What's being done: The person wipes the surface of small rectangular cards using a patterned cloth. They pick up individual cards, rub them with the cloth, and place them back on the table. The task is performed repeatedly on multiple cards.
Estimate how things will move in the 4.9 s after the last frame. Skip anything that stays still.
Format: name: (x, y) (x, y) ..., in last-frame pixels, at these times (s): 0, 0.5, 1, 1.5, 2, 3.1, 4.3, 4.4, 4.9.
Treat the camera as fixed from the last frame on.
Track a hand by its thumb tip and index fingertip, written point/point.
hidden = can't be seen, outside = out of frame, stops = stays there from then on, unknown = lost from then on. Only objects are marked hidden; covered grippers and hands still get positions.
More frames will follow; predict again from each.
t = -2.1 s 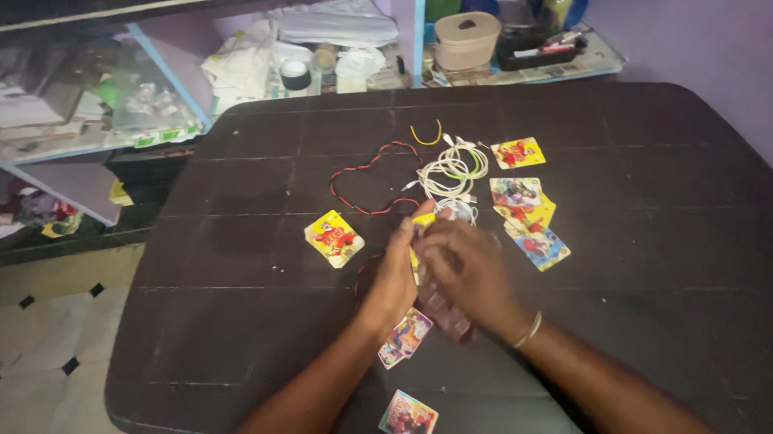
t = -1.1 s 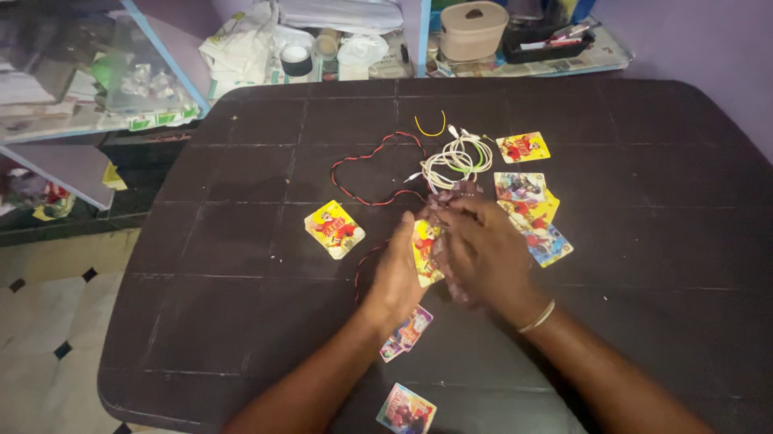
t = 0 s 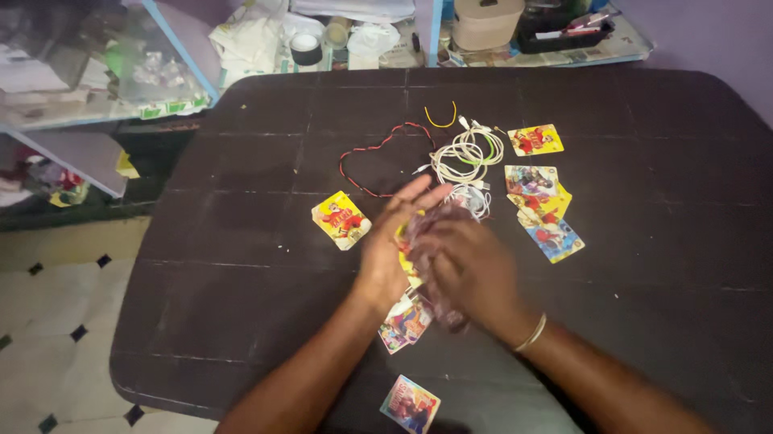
maroon patterned cloth: (437, 265) (441, 270) (444, 284) stops
yellow card with red figure: (408, 251) (372, 223) (409, 245) (340, 203) (330, 217) (326, 224) (340, 221) stops
yellow-backed card with pale character picture: (531, 181) (531, 181) (531, 181) (531, 181) (531, 181) (531, 181) (517, 172) (528, 171) (430, 195)
left hand: (404, 199)/(426, 178) (351, 178)/(367, 149) (386, 199)/(410, 177) (310, 216)/(303, 177) (315, 241)/(324, 198) (305, 243)/(312, 194) (329, 180)/(329, 158) (364, 198)/(370, 166) (426, 200)/(435, 176)
right hand: (436, 255)/(422, 240) (437, 256)/(424, 238) (433, 243)/(431, 231) (362, 200)/(358, 189) (349, 234)/(348, 200) (341, 245)/(338, 212) (529, 182)/(532, 165) (545, 164)/(545, 151) (469, 231)/(483, 199)

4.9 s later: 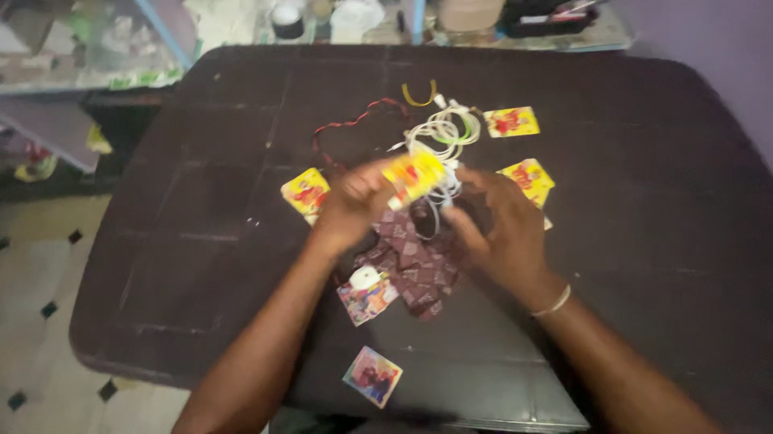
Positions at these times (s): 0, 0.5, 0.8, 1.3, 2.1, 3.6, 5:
maroon patterned cloth: (414, 263) (474, 216) (445, 197) (452, 209) (433, 200) (439, 188) (450, 186)
yellow-backed card with pale character picture: (413, 176) (397, 192) (428, 238) (428, 247) (410, 179) (409, 170) (408, 182)
left hand: (405, 179)/(416, 155) (392, 190)/(403, 162) (431, 216)/(450, 218) (419, 195)/(466, 197) (386, 188)/(419, 170) (383, 180)/(416, 156) (398, 192)/(429, 182)
right hand: (447, 213)/(463, 179) (505, 184)/(514, 187) (456, 216)/(465, 182) (437, 252)/(434, 228) (414, 278)/(404, 236) (410, 296)/(413, 211) (414, 291)/(422, 204)

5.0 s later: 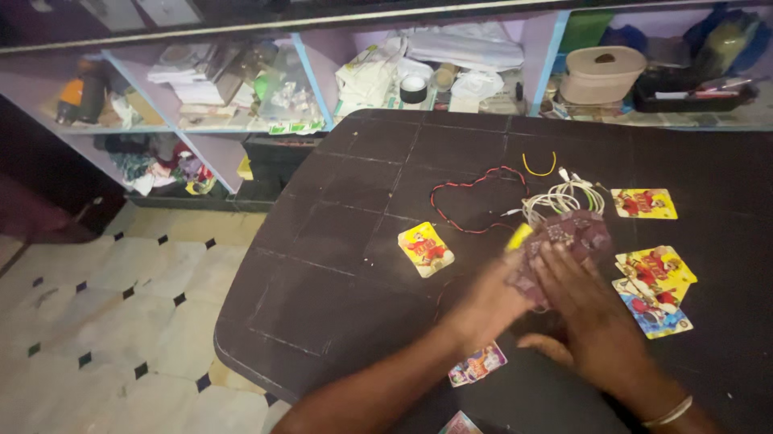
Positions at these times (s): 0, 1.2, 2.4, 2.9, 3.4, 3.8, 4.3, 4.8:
maroon patterned cloth: (565, 247) (565, 254) (517, 305) (520, 306) (526, 292) (535, 299) (540, 299) (533, 304)
yellow-backed card with pale character picture: (521, 236) (570, 294) (515, 254) (514, 257) (507, 258) (506, 265) (516, 271) (515, 268)
left hand: (516, 246)/(546, 240) (541, 274)/(572, 267) (505, 229)/(563, 226) (487, 219)/(552, 216) (477, 223)/(549, 223) (464, 217)/(535, 211) (476, 222)/(557, 220) (494, 237)/(567, 244)
right hand: (521, 346)/(542, 261) (550, 312)/(578, 239) (491, 398)/(512, 292) (487, 404)/(498, 296) (492, 401)/(496, 298) (511, 379)/(521, 282) (525, 361)/(544, 263) (511, 362)/(536, 264)

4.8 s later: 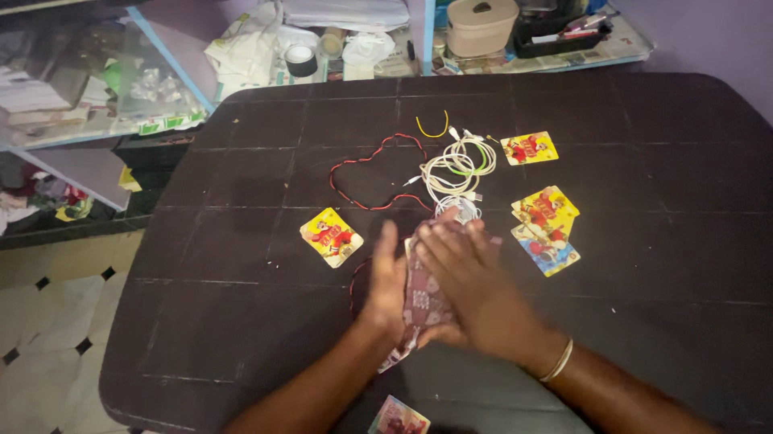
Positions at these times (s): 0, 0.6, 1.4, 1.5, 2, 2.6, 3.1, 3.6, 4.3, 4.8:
maroon patterned cloth: (428, 283) (425, 289) (418, 297) (410, 309) (427, 280) (428, 303) (469, 264) (491, 268) (417, 339) (416, 329)
yellow-backed card with pale character picture: (409, 248) (406, 248) (400, 248) (395, 242) (400, 244) (415, 238) (418, 240) (429, 241) (413, 242) (413, 239)
left hand: (383, 222)/(453, 214) (390, 226)/(455, 216) (357, 213)/(427, 192) (344, 209)/(415, 188) (352, 207)/(423, 185) (386, 218)/(428, 204) (409, 224)/(421, 206) (429, 238)/(407, 198) (365, 215)/(430, 194) (353, 208)/(436, 190)
right hand: (418, 346)/(423, 243) (420, 343)/(417, 246) (416, 346)/(417, 250) (406, 368)/(400, 269) (422, 320)/(417, 246) (443, 321)/(418, 250) (461, 261)/(465, 248) (479, 240)/(489, 202) (426, 364)/(401, 294) (422, 364)/(399, 286)

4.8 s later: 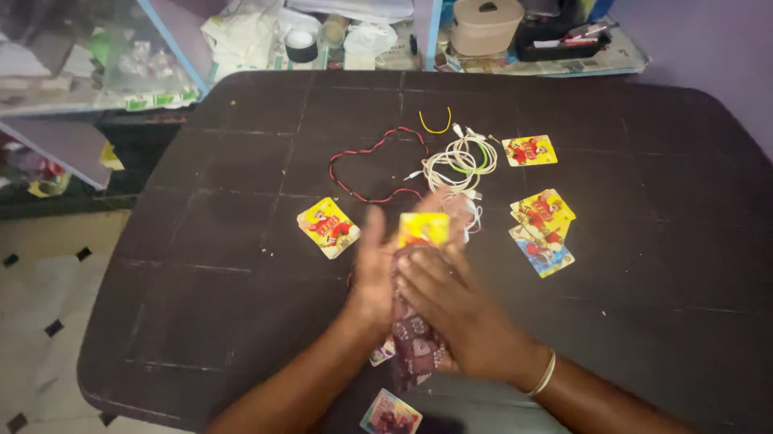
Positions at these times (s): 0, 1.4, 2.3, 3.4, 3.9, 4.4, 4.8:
maroon patterned cloth: (417, 323) (422, 318) (447, 261) (463, 244) stops
yellow-backed card with pale character picture: (424, 231) (405, 227) (411, 231) (400, 174) (313, 218) (300, 223) (307, 224)
left hand: (365, 195)/(453, 184) (373, 208)/(423, 195) (416, 222)/(423, 187) (305, 196)/(301, 167) (286, 246)/(278, 197) (289, 241)/(287, 207) (293, 241)/(291, 211)
right hand: (418, 359)/(403, 278) (423, 347)/(403, 279) (436, 299)/(456, 223) (416, 176)/(412, 149) (337, 207)/(333, 190) (317, 238)/(312, 194) (331, 243)/(316, 197)

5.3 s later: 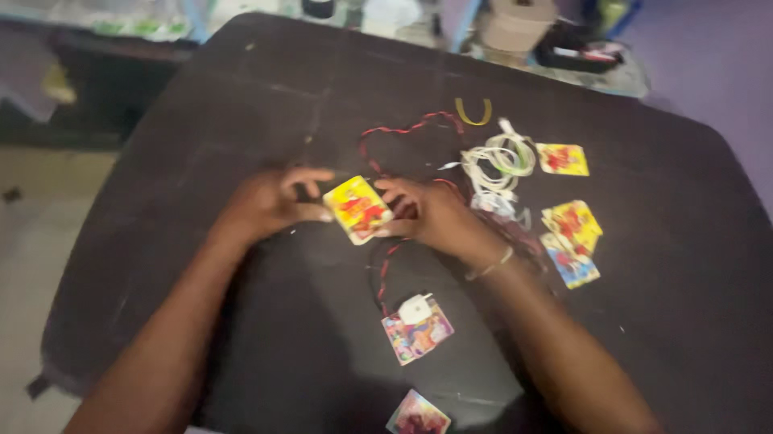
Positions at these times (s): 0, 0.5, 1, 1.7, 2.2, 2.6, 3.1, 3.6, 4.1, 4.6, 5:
maroon patterned cloth: (513, 235) (513, 235) (513, 235) (504, 273) (530, 233) (516, 198) (534, 202) (536, 199) (535, 201) (518, 202) (506, 223)
yellow-backed card with pale character picture: (358, 209) (390, 212) stops
yellow card with red figure: (574, 223) (574, 223) (610, 185) (465, 199) (509, 258) (487, 235) (495, 225) (495, 226) (492, 227) (476, 242) hidden
left hand: (327, 220)/(328, 175) (348, 167)/(352, 147) (529, 224)/(542, 194) (476, 192)/(495, 172) (541, 230)/(576, 224) (492, 209)/(540, 202) (485, 217)/(535, 199) (478, 214)/(539, 199) (487, 214)/(533, 199) (490, 216)/(528, 211) (475, 212)/(517, 220)
right hand: (383, 231)/(376, 184) (597, 229)/(636, 206) (646, 203)/(657, 200) (532, 273)/(537, 238) (572, 252)/(572, 229) (508, 288)/(536, 225) (498, 311)/(541, 232) (503, 315)/(543, 235) (502, 312)/(544, 240) (501, 310)/(532, 234) (475, 340)/(500, 266)

